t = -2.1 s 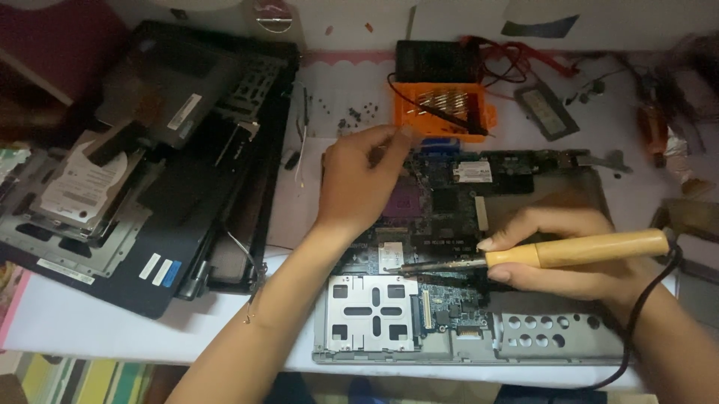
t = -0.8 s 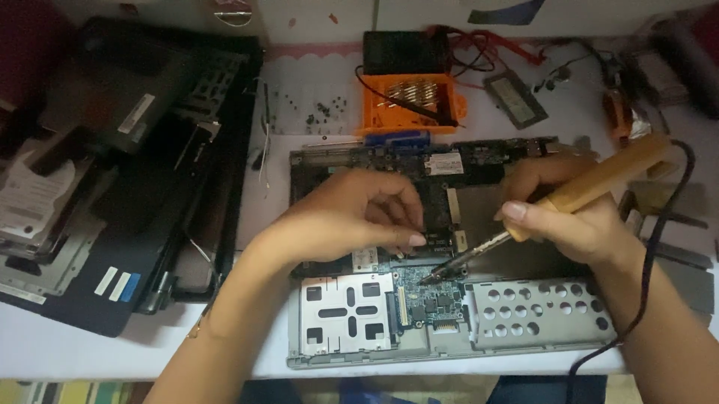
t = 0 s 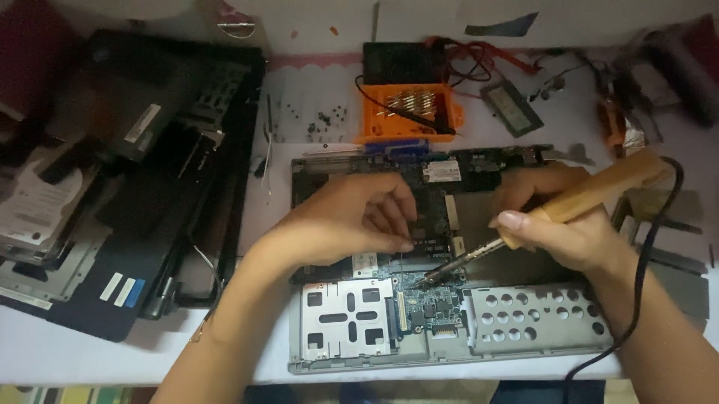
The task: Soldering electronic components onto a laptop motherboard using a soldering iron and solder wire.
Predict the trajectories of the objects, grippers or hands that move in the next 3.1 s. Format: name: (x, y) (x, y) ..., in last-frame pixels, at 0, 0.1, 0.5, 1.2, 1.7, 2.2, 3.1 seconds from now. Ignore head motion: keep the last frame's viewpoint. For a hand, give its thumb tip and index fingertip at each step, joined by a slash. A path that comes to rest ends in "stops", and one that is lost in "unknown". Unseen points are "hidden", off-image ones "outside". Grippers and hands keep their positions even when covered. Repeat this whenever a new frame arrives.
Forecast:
soldering iron with wooden handle: (546, 214) (545, 214) (535, 215) (573, 199) outside outside outside
left hand: (408, 253)/(414, 223) (408, 253)/(412, 222) (410, 255)/(414, 220) (416, 216)/(423, 214) (369, 155)/(378, 148) (376, 170)/(371, 154) (388, 167)/(369, 150)
right hand: (502, 217)/(512, 233) (498, 218)/(532, 251) (486, 219)/(504, 241) (532, 187)/(528, 207) outside outside outside

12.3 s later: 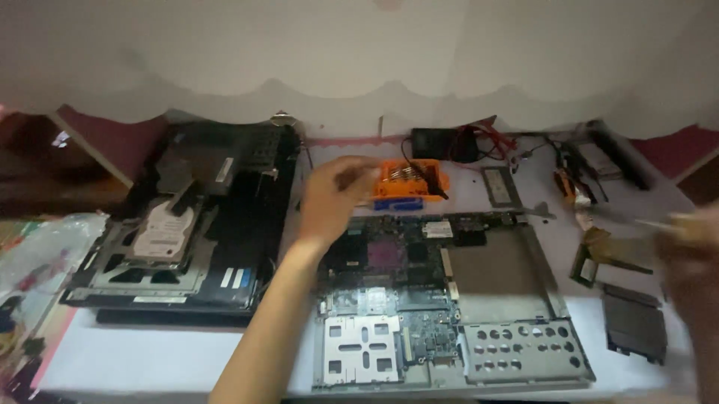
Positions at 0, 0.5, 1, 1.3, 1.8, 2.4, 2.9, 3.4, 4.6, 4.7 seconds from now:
soldering iron with wooden handle: hidden (511, 189) (520, 199) (517, 216) (500, 230) (493, 240) (491, 241) stops
thin solder wire: hidden (365, 191) (373, 192) (403, 234) (403, 265) (412, 260) (413, 268) (412, 268) (416, 273) (416, 274)
left hand: (378, 169)/(381, 162) (359, 169)/(370, 169) (363, 170)/(377, 183) (393, 220)/(403, 233) (404, 265)/(401, 258) (414, 264)/(408, 259) (416, 273)/(407, 270) (413, 272)/(405, 269) (419, 276)/(412, 271) (420, 277)/(414, 274)

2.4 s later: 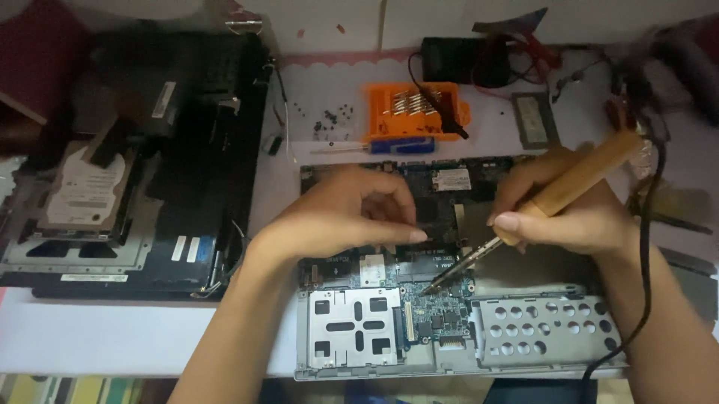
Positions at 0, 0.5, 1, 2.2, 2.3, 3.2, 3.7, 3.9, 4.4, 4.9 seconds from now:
soldering iron with wooden handle: (537, 209) (532, 208) (528, 210) (523, 207) stops
thin solder wire: (419, 233) (419, 243) (418, 242) (423, 251) (423, 253) (417, 263) (418, 264) (417, 265) (420, 268) (415, 277)
left hand: (422, 240)/(412, 230) (424, 250)/(411, 243) (420, 248)/(408, 242) (428, 257)/(418, 247) (429, 258)/(420, 250) (414, 264)/(421, 260) (415, 267)/(418, 257) (415, 266)/(418, 256) (419, 270)/(422, 257) (410, 275)/(422, 262)
right hand: (493, 223)/(496, 231) (489, 221)/(496, 227) (486, 224)/(494, 232) (488, 217)/(496, 219) stops

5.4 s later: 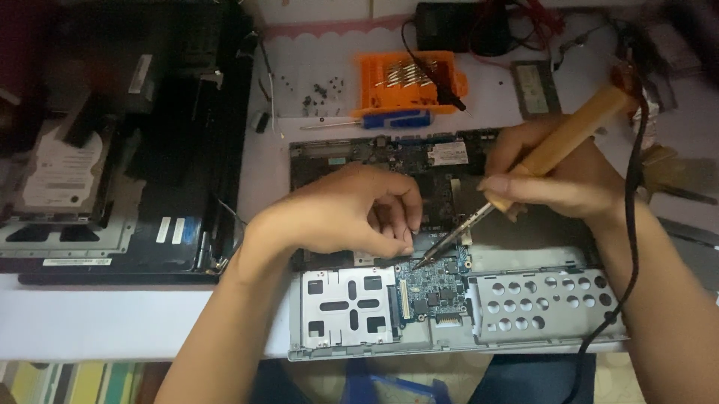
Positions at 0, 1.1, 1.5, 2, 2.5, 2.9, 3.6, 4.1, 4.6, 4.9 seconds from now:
soldering iron with wooden handle: (520, 177) (520, 178) (520, 178) (520, 179) (521, 180) (520, 182) (523, 177) (531, 174) (548, 175) (583, 161)
right hand: (485, 188)/(493, 193) (485, 190)/(493, 193) (483, 190)/(490, 194) (482, 191)/(490, 198) (484, 192)/(492, 198) (481, 192)/(492, 201) (485, 187)/(493, 191) (495, 176)/(496, 180) (519, 172)/(498, 188) (558, 162)/(534, 179)

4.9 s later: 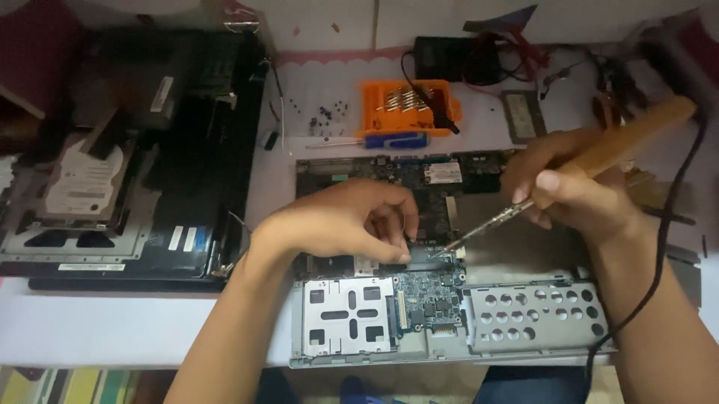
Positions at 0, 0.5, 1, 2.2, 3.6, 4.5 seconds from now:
soldering iron with wooden handle: (562, 180) (587, 175) (537, 207) (541, 212) (541, 211) (536, 204)
thin solder wire: (406, 260) (405, 216) (424, 204) (423, 208) (423, 216) (423, 221)
left hand: (407, 257)/(413, 240) (420, 239)/(411, 226) (429, 211)/(427, 220) (427, 217)/(422, 233) (426, 236)/(419, 234) (428, 235)/(420, 236)
right hand: (541, 180)/(521, 195) (545, 170)/(551, 181) (479, 217)/(507, 230) (486, 221)/(503, 236) (483, 223)/(509, 238) (489, 205)/(506, 218)

